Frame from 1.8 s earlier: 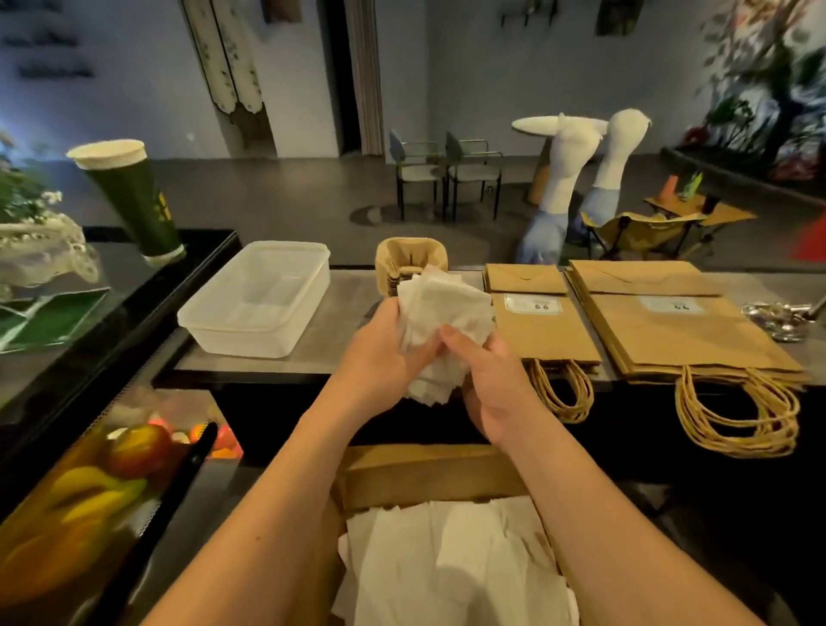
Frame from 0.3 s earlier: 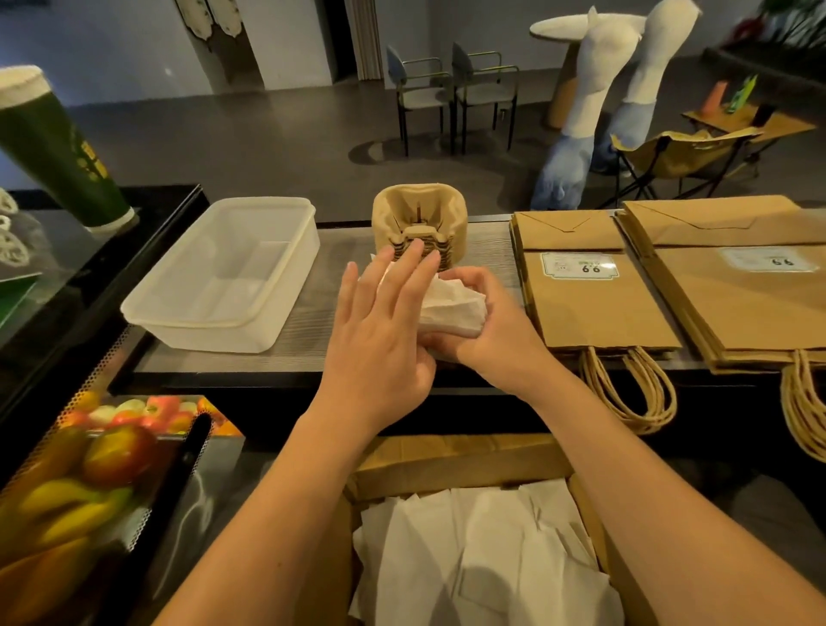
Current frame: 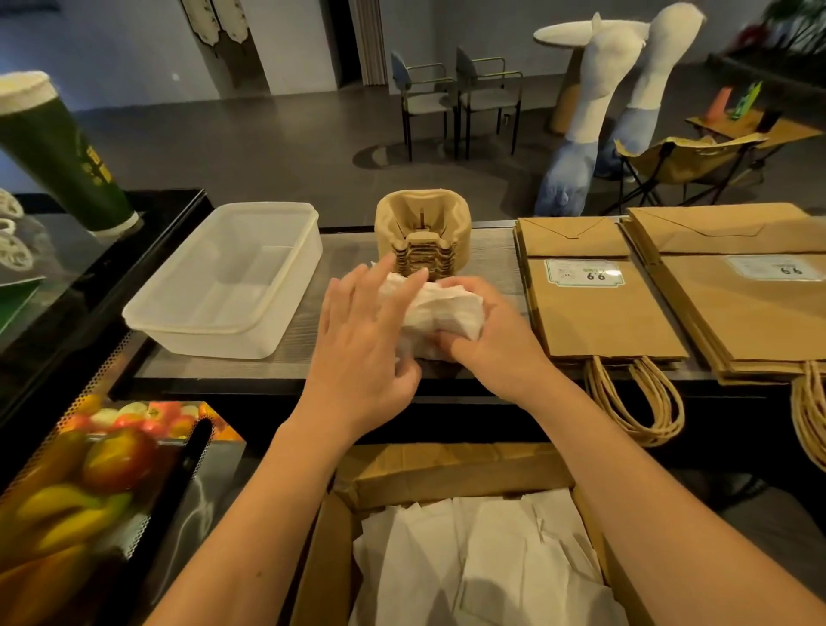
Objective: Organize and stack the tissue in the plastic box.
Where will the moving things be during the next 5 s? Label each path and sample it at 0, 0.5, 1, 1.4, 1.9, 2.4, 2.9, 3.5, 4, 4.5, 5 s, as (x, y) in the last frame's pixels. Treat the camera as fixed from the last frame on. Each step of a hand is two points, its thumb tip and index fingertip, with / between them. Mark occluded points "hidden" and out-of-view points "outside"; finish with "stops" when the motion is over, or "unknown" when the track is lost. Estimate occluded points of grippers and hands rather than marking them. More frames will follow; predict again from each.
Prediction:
thick stack of white tissues: (436, 316) (422, 317) (429, 319) (423, 318) (422, 314) (451, 308) (441, 314) (450, 313) (421, 325) stops
left hand: (411, 354)/(417, 270) (403, 341)/(388, 264) (403, 286)/(409, 283) (367, 283)/(372, 279) (380, 287)/(382, 276) (436, 294)/(438, 281) (420, 287)/(416, 262) (440, 283)/(439, 252) (361, 282)/(357, 270) (382, 287)/(370, 257) (383, 289)/(376, 269)
right hand: (430, 337)/(435, 283) (422, 328)/(441, 264) (429, 331)/(449, 266) (430, 332)/(456, 270) (429, 335)/(453, 271) (428, 337)/(447, 274) (428, 338)/(447, 278) (427, 343)/(446, 276) (430, 350)/(443, 296) (418, 339)/(442, 265) (409, 339)/(434, 267)

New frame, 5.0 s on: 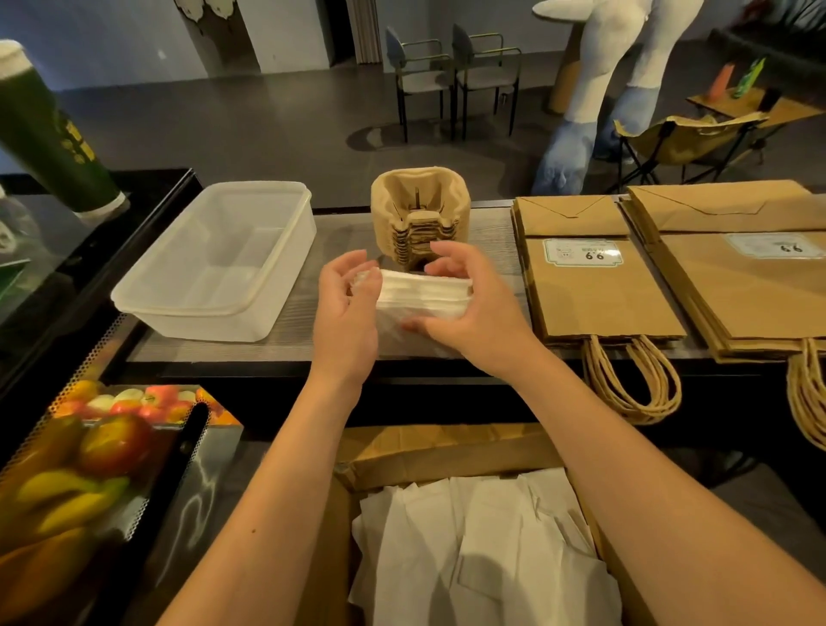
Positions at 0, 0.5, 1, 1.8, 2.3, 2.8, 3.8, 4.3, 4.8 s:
thick stack of white tissues: (417, 299) (412, 285) (410, 293) (433, 305) (417, 299) (407, 290) (413, 288) stops
left hand: (377, 269)/(370, 249) (387, 262)/(386, 226) (405, 310)/(377, 233) (416, 339)/(408, 267) (410, 319)/(407, 279) (397, 318)/(349, 239) (391, 314)/(354, 239) (378, 310)/(338, 284) (396, 306)/(371, 291)
right hand: (404, 320)/(429, 247) (417, 313)/(428, 242) (413, 317)/(428, 244) (437, 286)/(422, 292) (405, 344)/(425, 248) (411, 316)/(429, 240) (411, 312)/(436, 241) (415, 305)/(435, 246) (417, 307)/(438, 245)

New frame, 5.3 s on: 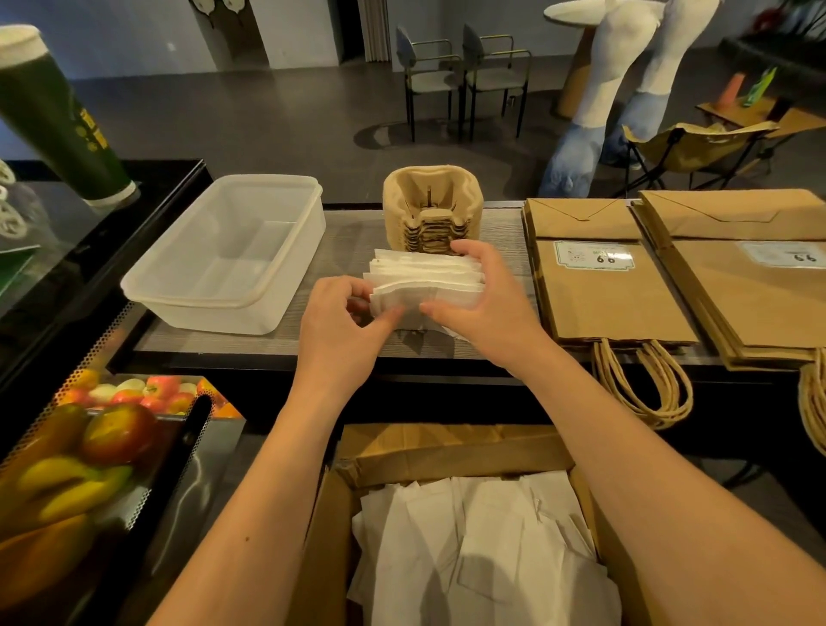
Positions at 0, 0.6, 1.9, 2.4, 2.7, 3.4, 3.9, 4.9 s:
thick stack of white tissues: (423, 287) (422, 286) (423, 286) (427, 290) (421, 291) (254, 215) (262, 231) (287, 233)
left hand: (404, 307)/(383, 294) (399, 311)/(393, 285) (416, 308)/(389, 235) (393, 315)/(399, 259) (401, 328)/(377, 254) (277, 247)/(272, 183) (263, 201)/(261, 237) (284, 296)/(294, 211)
right hand: (422, 304)/(450, 240) (420, 311)/(450, 237) (415, 322)/(443, 242) (434, 319)/(446, 264) (430, 326)/(448, 254) (265, 238)/(253, 179) (282, 182)/(309, 161) (302, 211)/(306, 186)

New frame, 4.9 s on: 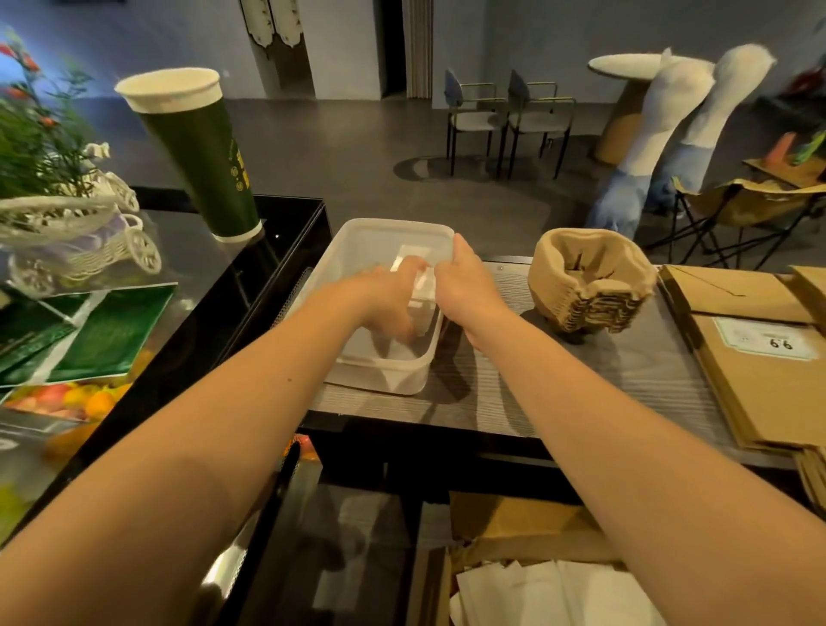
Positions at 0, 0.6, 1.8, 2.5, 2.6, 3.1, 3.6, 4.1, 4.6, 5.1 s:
thick stack of white tissues: (414, 284) (425, 294) (418, 307) stops
small stack of white tissues: hidden hidden hidden hidden hidden outside (638, 580) outside outside outside
left hand: (413, 353)/(421, 261) (419, 326)/(437, 247) (591, 446)/(621, 426) outside/(574, 616) outside/(575, 619) outside/(610, 615) (632, 597)/(609, 578) outside/(654, 597) outside/(683, 624) outside
right hand: (439, 265)/(438, 238) (447, 265)/(461, 236) (609, 443)/(600, 463) outside outside outside outside outside/(678, 604) outside outside

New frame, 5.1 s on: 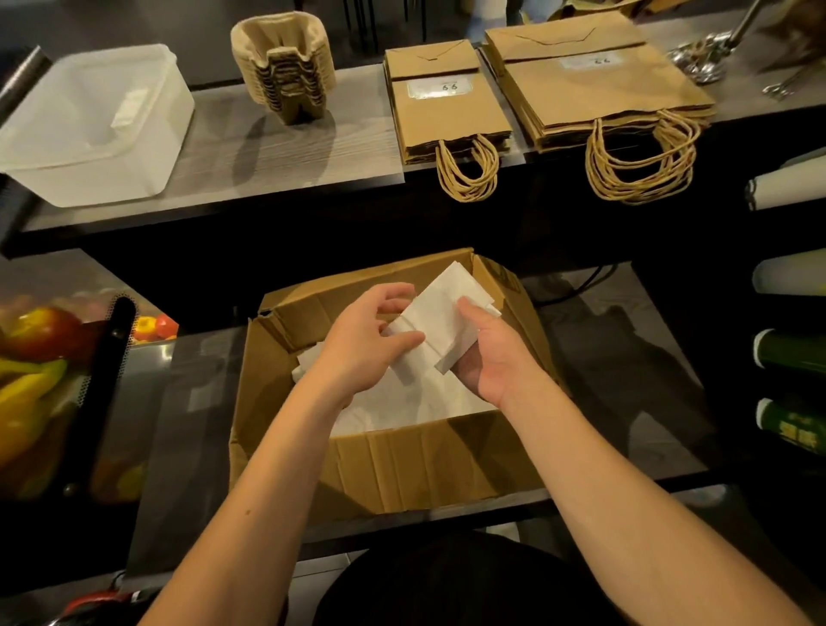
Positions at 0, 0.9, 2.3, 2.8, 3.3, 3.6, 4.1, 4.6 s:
small stack of white tissues: (441, 315) (435, 331) (426, 355) (482, 363) (485, 361) stops
left hand: (419, 331)/(408, 285) (396, 323)/(398, 325) (416, 350)/(396, 297) (414, 360)/(407, 342) (459, 331)/(447, 312) (452, 327)/(435, 312) (454, 338)/(453, 309) (453, 349)/(453, 323)
right hand: (456, 305)/(451, 304) (482, 283)/(426, 301) (414, 334)/(402, 336) (478, 352)/(485, 349) (481, 354)/(493, 347) (481, 355)/(494, 346) (481, 353)/(490, 340) (479, 351)/(488, 338)

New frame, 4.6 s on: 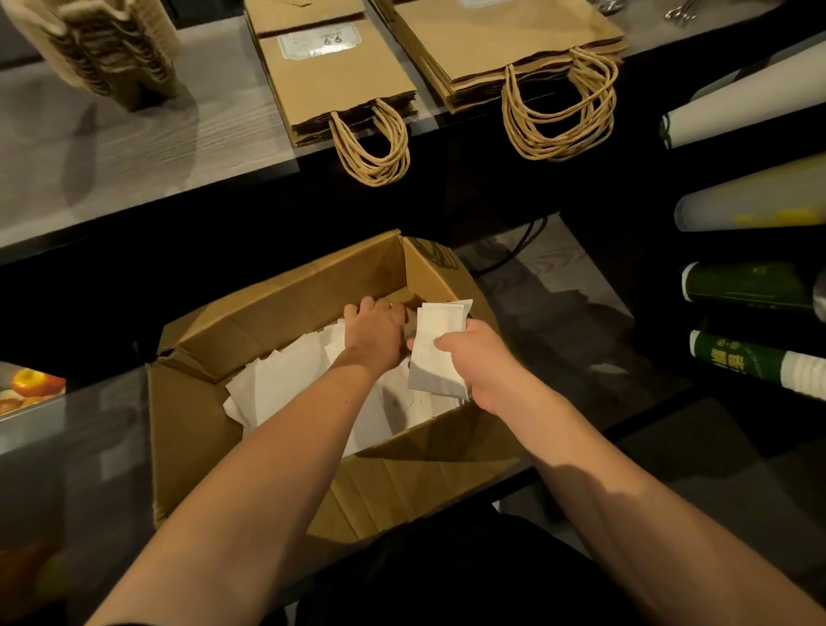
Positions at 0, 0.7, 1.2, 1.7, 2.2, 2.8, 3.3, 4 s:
small stack of white tissues: (439, 347) (440, 344) (427, 348) (417, 323) (394, 333) (388, 311) (371, 314) (363, 299)
loose bunch of white tissues: hidden (390, 344) (320, 320) (306, 362) (318, 351) (296, 333) (297, 324) (266, 331)
left hand: (401, 339)/(396, 310) (406, 357)/(386, 349) (317, 335)/(303, 314) (291, 361)/(291, 333) (316, 324)/(314, 307) (278, 325)/(285, 298) (303, 296)/(298, 279) (267, 302)/(261, 294)
right hand: (428, 343)/(435, 325) (439, 341)/(441, 321) (425, 341)/(429, 324) (405, 320)/(401, 310) (362, 282)/(322, 311) (368, 287)/(348, 298) (355, 270)/(325, 289) (348, 288)/(328, 294)

